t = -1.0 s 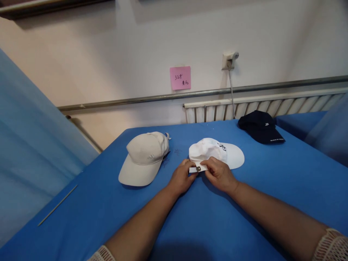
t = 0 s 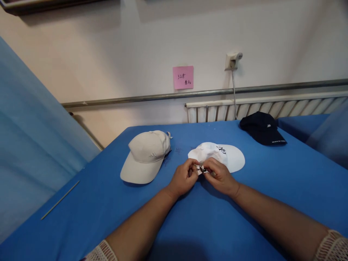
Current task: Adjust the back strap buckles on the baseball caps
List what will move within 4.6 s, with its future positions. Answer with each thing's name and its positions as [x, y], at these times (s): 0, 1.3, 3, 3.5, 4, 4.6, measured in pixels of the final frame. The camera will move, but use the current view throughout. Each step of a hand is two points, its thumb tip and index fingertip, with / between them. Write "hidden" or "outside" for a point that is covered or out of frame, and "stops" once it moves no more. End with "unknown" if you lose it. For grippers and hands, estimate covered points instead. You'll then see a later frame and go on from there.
white baseball cap with CK logo: [216, 157] [219, 137] [141, 142] stops
dark navy baseball cap: [262, 128] [262, 128] [260, 125] [260, 126] [211, 159] [217, 157]
left hand: [197, 172]/[199, 166] [182, 158]/[178, 155] [189, 170]/[193, 166] [192, 172]/[195, 170] [187, 153]/[193, 154] [191, 162]/[188, 153]
right hand: [206, 173]/[202, 172] [239, 146]/[235, 142] [269, 136]/[274, 136] [267, 137]/[271, 138] [234, 147]/[233, 145] [209, 190]/[204, 188]

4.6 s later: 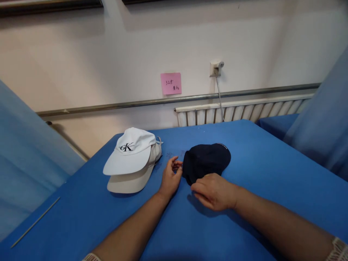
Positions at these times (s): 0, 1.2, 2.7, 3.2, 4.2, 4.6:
dark navy baseball cap: [206, 160] [208, 155] [207, 167] [205, 142] [132, 145] [132, 145]
left hand: [182, 167]/[179, 158] [196, 172]/[197, 171] [187, 166]/[186, 167] [189, 164]/[189, 164] [101, 177]/[96, 175] [197, 190]/[199, 189]
right hand: [199, 194]/[195, 193] [201, 183]/[197, 168] [222, 150]/[221, 154] [216, 155]/[218, 150] [197, 178]/[197, 178] [196, 176]/[198, 176]

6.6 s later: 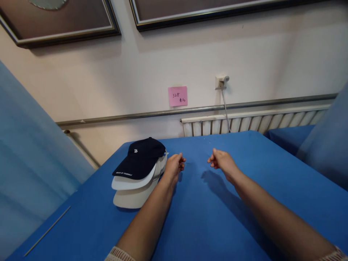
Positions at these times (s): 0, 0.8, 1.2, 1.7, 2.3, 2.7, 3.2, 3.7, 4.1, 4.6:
dark navy baseball cap: [140, 157] [145, 156] [157, 148] [197, 186] [208, 174] [208, 174] [209, 171] [205, 165] [205, 165] [201, 166]
left hand: [183, 151]/[182, 159] [138, 168]/[125, 163] [142, 162]/[132, 151] [187, 147]/[184, 146] [188, 161]/[184, 158] [191, 173]/[198, 172] [180, 172]/[179, 166] [196, 186]/[201, 177] [209, 199]/[214, 194] [202, 190]/[208, 189]
right hand: [211, 148]/[212, 159] [211, 182]/[214, 185] [221, 168]/[221, 169] [223, 167]/[216, 171] [223, 166]/[226, 165] [222, 171]/[224, 168] [228, 170]/[229, 165] [221, 179]/[214, 172] [221, 185]/[215, 188] [212, 195]/[207, 189]

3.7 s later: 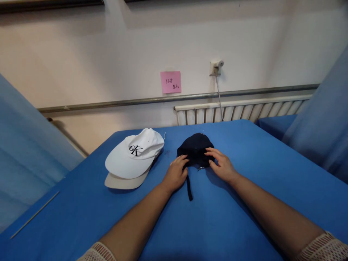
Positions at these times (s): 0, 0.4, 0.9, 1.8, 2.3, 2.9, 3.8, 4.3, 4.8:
left hand: [187, 169]/[192, 161] [198, 179]/[203, 174] [192, 171]/[198, 169] [196, 173]/[198, 167] [195, 171]/[195, 169] [178, 165]/[183, 162] [157, 175]/[155, 174] [192, 174]/[191, 180] [191, 175]/[191, 178]
right hand: [211, 161]/[204, 155] [211, 166]/[205, 169] [202, 175]/[197, 169] [198, 171]/[200, 172] [200, 175]/[195, 171] [201, 177]/[199, 173] stops

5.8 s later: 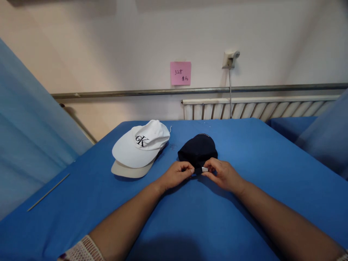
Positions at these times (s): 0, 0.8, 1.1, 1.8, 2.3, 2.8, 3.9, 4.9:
left hand: [196, 171]/[194, 176] [197, 173]/[194, 178] [196, 174]/[198, 178] [199, 175]/[200, 177] [199, 176]/[200, 175] [197, 174]/[201, 175] [196, 175]/[199, 166] [198, 174]/[200, 166]

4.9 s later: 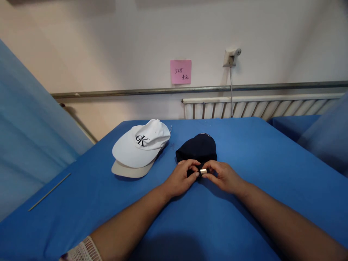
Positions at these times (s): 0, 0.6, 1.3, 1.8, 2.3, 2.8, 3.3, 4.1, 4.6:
left hand: [198, 174]/[201, 166] [199, 173]/[200, 166] [201, 176]/[201, 165] [200, 173]/[199, 171] [200, 176]/[199, 173] [199, 175]/[198, 171] [197, 168]/[198, 167] [200, 172]/[198, 162] [201, 169]/[197, 165]
right hand: [204, 175]/[203, 173] [203, 177]/[203, 173] [203, 178]/[202, 174] [209, 164]/[207, 159] [203, 169]/[207, 172] [206, 166]/[211, 171] [200, 177]/[199, 176] [204, 165]/[204, 170] [206, 166]/[208, 169]

